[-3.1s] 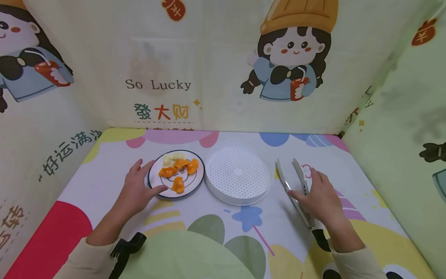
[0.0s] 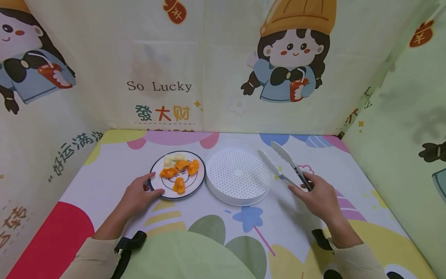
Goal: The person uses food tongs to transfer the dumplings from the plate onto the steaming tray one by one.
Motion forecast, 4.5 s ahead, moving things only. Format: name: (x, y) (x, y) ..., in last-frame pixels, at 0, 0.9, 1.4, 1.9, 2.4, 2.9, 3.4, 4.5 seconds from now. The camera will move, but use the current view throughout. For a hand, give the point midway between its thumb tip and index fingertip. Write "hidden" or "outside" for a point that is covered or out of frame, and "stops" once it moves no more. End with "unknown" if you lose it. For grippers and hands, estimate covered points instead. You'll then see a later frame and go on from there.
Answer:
white and metal food tongs: (288, 170) (245, 178) (217, 186) (204, 189) (202, 188) (202, 187) (213, 178) (254, 162)
orange dumpling: (179, 186) (179, 186) (179, 186) (179, 186) (180, 185) (179, 183) (190, 171) (235, 150)
right hand: (298, 181) (259, 186) (229, 192) (217, 194) (213, 197) (214, 195) (227, 187) (267, 169)

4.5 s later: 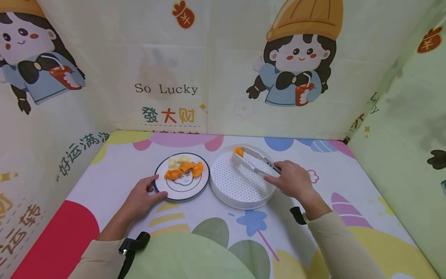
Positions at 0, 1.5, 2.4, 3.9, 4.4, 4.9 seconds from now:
white and metal food tongs: (259, 165) (254, 164) (214, 176) (206, 175) (221, 169) (236, 164)
orange dumpling: (173, 175) (173, 175) (173, 175) (175, 170) (188, 161) (205, 155)
right hand: (271, 172) (265, 170) (225, 183) (216, 182) (231, 175) (248, 172)

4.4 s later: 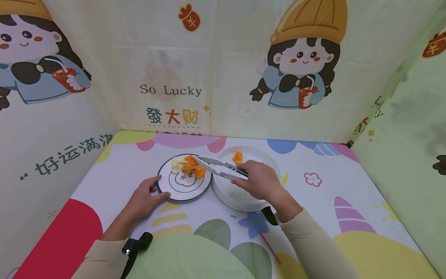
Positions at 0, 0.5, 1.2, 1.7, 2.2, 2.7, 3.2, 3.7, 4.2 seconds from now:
white and metal food tongs: (224, 170) (238, 166) (262, 161) (269, 164) (271, 165) (269, 165) (265, 164) (259, 166) (237, 171)
orange dumpling: (191, 161) (208, 155) (234, 148) (244, 151) stops
right hand: (233, 176) (250, 173) (274, 170) (281, 172) (280, 174) (278, 175) (276, 173) (269, 174) (249, 179)

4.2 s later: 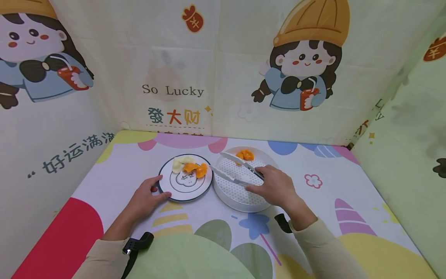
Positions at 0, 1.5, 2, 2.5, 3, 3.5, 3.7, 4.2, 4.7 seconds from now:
white and metal food tongs: (239, 172) (209, 173) (212, 173) (232, 171) (247, 167) (259, 168) (264, 168) (276, 168) (275, 168)
orange dumpling: (190, 167) (190, 167) (191, 165) (209, 162) (226, 157) (238, 156) (244, 155) (259, 156) (259, 156)
right hand: (251, 180) (218, 180) (223, 180) (244, 180) (259, 176) (271, 176) (276, 177) (287, 179) (287, 180)

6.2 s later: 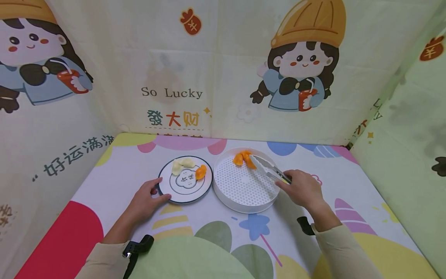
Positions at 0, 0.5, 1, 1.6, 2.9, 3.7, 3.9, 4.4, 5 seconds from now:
white and metal food tongs: (271, 170) (270, 168) (272, 170) (269, 170) (226, 174) (222, 176) (221, 176) (221, 177) (216, 177)
left hand: (164, 189) (164, 189) (164, 189) (164, 189) (163, 188) (161, 188) (161, 187) (159, 188) (153, 189)
right hand: (282, 179) (282, 179) (283, 180) (280, 181) (238, 181) (233, 183) (232, 182) (232, 184) (227, 186)

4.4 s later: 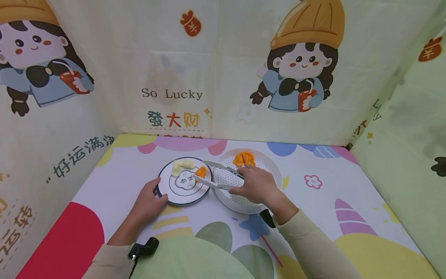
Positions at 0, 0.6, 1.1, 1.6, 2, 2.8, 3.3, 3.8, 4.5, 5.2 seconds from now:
white and metal food tongs: (221, 177) (217, 178) (210, 179) (207, 180) (207, 182) (210, 177) (229, 168) (248, 165) stops
orange dumpling: (201, 173) (201, 173) (201, 173) (193, 175) (194, 178) (197, 171) (216, 161) (237, 157) (238, 159) (236, 162)
right hand: (232, 184) (227, 186) (221, 188) (218, 191) (217, 192) (220, 186) (238, 178) (258, 175) stops

